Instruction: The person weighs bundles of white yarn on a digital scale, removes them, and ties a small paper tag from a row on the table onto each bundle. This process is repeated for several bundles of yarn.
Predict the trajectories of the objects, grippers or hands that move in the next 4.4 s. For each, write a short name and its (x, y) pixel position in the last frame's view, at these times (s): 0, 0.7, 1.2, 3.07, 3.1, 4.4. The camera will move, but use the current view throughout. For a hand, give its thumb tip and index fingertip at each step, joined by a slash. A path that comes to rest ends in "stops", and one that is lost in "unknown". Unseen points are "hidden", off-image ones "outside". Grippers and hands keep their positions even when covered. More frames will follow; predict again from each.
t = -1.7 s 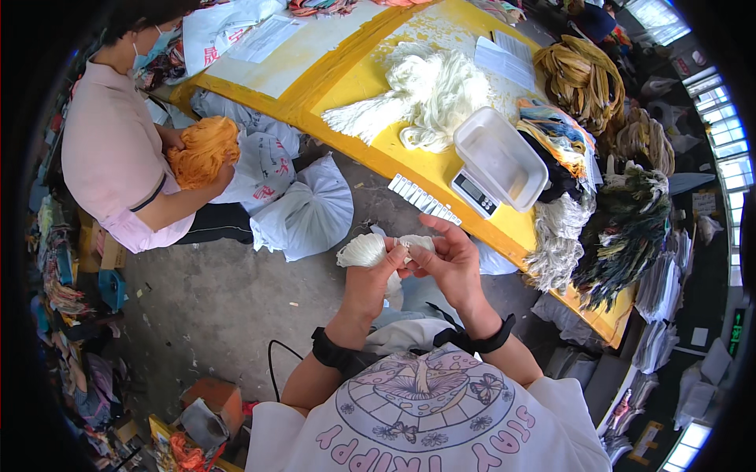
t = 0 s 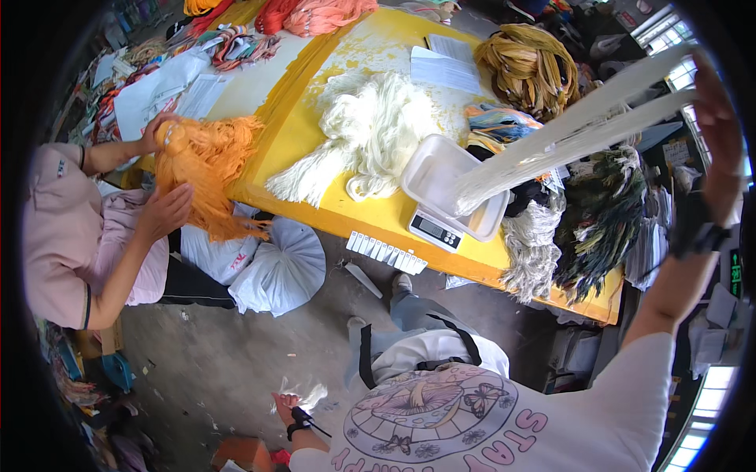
large white yarn hank: (305, 399) (298, 325) (288, 308) (314, 378) (314, 380) (320, 357)
small white yarn bundle: (561, 139) (454, 206) (455, 207) hidden hidden (365, 312)
small white paper tag: (421, 267) (421, 267) (421, 267) (419, 269) (419, 269) (348, 379)
left hand: (273, 393)/(283, 395) (252, 334)/(271, 312) (224, 326)/(233, 296) (262, 414)/(282, 417) (264, 414)/(283, 416) (358, 358)/(353, 351)

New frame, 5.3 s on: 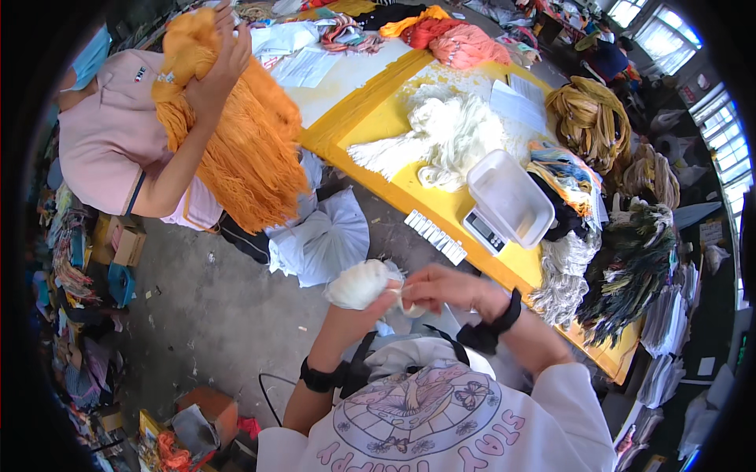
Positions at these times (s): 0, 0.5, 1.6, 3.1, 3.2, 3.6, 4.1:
large white yarn hank: (358, 284) (324, 282) (338, 262) (300, 355) (292, 353) (326, 297) (360, 236)
small white yarn bundle: (409, 300) (495, 82) hidden hidden hidden hidden hidden
small white yarn bundle: hidden hidden (379, 248) (602, 136) (616, 129) (524, 206) (510, 220)
left hand: (394, 294)/(392, 285) (317, 259)/(342, 253) (350, 253)/(362, 248) (293, 331)/(303, 335) (294, 325)/(302, 324) (288, 296)/(295, 288) (300, 228)/(313, 206)
right hand: (411, 291)/(408, 298) (485, 124)/(495, 106) (373, 264)/(369, 259) unknown

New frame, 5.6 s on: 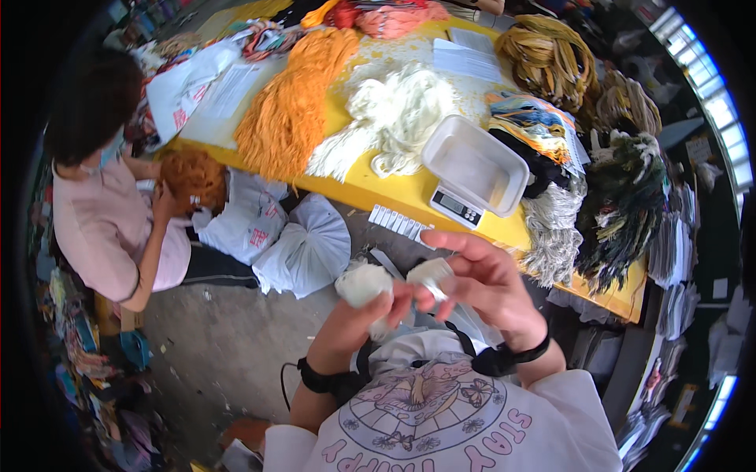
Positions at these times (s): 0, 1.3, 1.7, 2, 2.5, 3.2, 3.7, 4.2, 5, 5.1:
large white yarn hank: (364, 284) (327, 279) (331, 290) (316, 304) (307, 383) (329, 324) (335, 278) (335, 274) (331, 289) (327, 297)
small white yarn bundle: (430, 276) (374, 258) (374, 257) (443, 231) (470, 193) (498, 151) (480, 183) (482, 184) (483, 174) (457, 212)
left hand: (387, 294)/(413, 292) (355, 273)/(360, 263) (319, 274)/(322, 275) (293, 310)/(298, 314) (282, 391)/(286, 393) (291, 349)/(300, 347) (275, 292)/(290, 276) (275, 277)/(287, 275) (287, 278)/(309, 271) (280, 279)/(319, 259)
right hand: (456, 286)/(437, 236) (374, 261)/(373, 240) (383, 257)/(374, 232) (526, 175)/(507, 160) unknown

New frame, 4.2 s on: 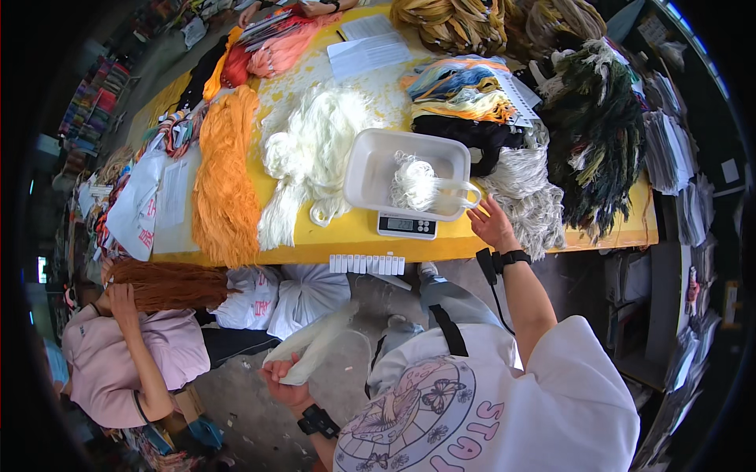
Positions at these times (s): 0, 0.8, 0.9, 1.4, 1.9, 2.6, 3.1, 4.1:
large white yarn hank: (307, 348) (302, 370) (294, 384) (274, 412) (278, 412) (296, 380) (258, 438) (301, 385)
small white yarn bundle: (425, 185) (397, 202) (354, 292) (312, 382) (319, 378) (357, 342) (467, 264) (343, 384)
small white paper tag: (400, 265) (400, 265) (400, 265) (400, 265) (400, 265) (400, 265) (400, 265) (313, 391)
left hand: (262, 370)/(267, 368) (265, 374)/(280, 362) (254, 385)/(277, 356) (283, 410)/(287, 387) (292, 405)/(298, 396) (255, 396)/(258, 397) (222, 466)/(226, 466) (308, 386)/(315, 372)
right hand: (491, 196)/(478, 201) (441, 205)/(434, 200) (349, 379)/(332, 382) (297, 403)/(292, 401) (310, 409)/(307, 406) (378, 332)/(373, 332) (475, 249)/(477, 253) (319, 389)/(322, 388)

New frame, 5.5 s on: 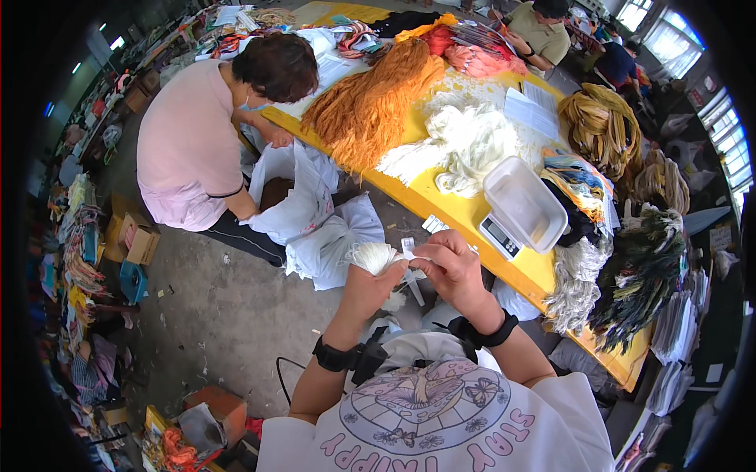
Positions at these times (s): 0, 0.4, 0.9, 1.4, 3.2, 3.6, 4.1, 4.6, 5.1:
large white yarn hank: (371, 256) (361, 256) (357, 262) (336, 288) (332, 304) (330, 343) (290, 380) (329, 317) (363, 252)
small white yarn bundle: (408, 262) (410, 261) (396, 266) (505, 68) hidden hidden hidden hidden hidden
small white yarn bundle: hidden hidden hidden hidden (451, 210) (484, 204) (516, 199) (538, 195) (523, 225)
small white paper tag: (409, 249) (402, 265) hidden hidden hidden hidden hidden hidden hidden
left hand: (403, 264)/(401, 267) (395, 262)/(392, 261) (385, 269)/(383, 258) (321, 263)/(343, 263) (294, 293)/(299, 305) (300, 354)/(303, 361) (283, 350)/(291, 354) (286, 318)/(295, 316) (308, 233)/(316, 224)
right hand: (419, 264)/(420, 253) (413, 267)/(408, 256) (403, 260)/(403, 265) (495, 107)/(504, 92) (546, 125)/(525, 133) unknown

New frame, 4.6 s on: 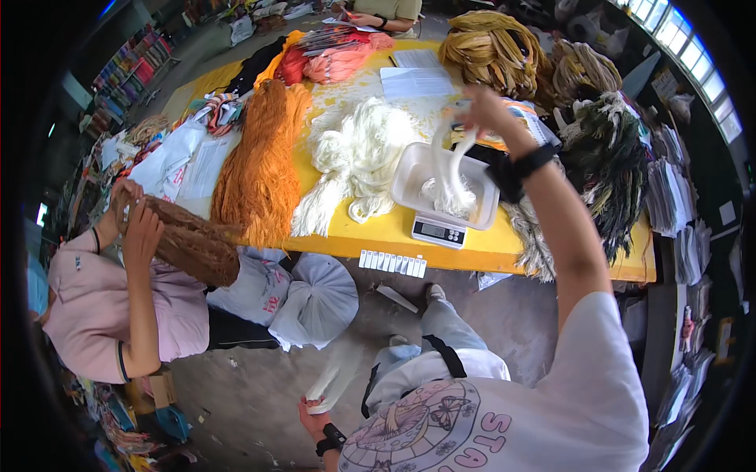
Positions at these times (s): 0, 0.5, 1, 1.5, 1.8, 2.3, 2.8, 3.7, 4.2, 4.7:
large white yarn hank: (331, 383) (314, 332) (317, 328) (336, 337) (330, 351) (338, 348) (319, 352) (327, 365) (346, 427) (353, 426)
small white yarn bundle: (449, 179) (458, 204) (459, 204) (462, 201) (539, 246) (367, 324) (360, 323) (405, 242) (450, 169) (502, 80)
left hand: (297, 404)/(303, 398) (258, 347)/(261, 333) (262, 336)/(269, 323) (281, 345)/(290, 339) (303, 354)/(315, 359) (358, 342)/(366, 335) (343, 341)/(348, 333) (318, 370)/(324, 375) (333, 439)/(338, 438) (329, 423)/(338, 421)
right hand: (461, 119)/(464, 100) (510, 215)/(501, 219) (512, 226)/(494, 232) (509, 205)/(513, 199) (590, 279)/(559, 171) (372, 344)/(360, 316) (360, 338)/(352, 315) (432, 139)/(384, 74) unknown

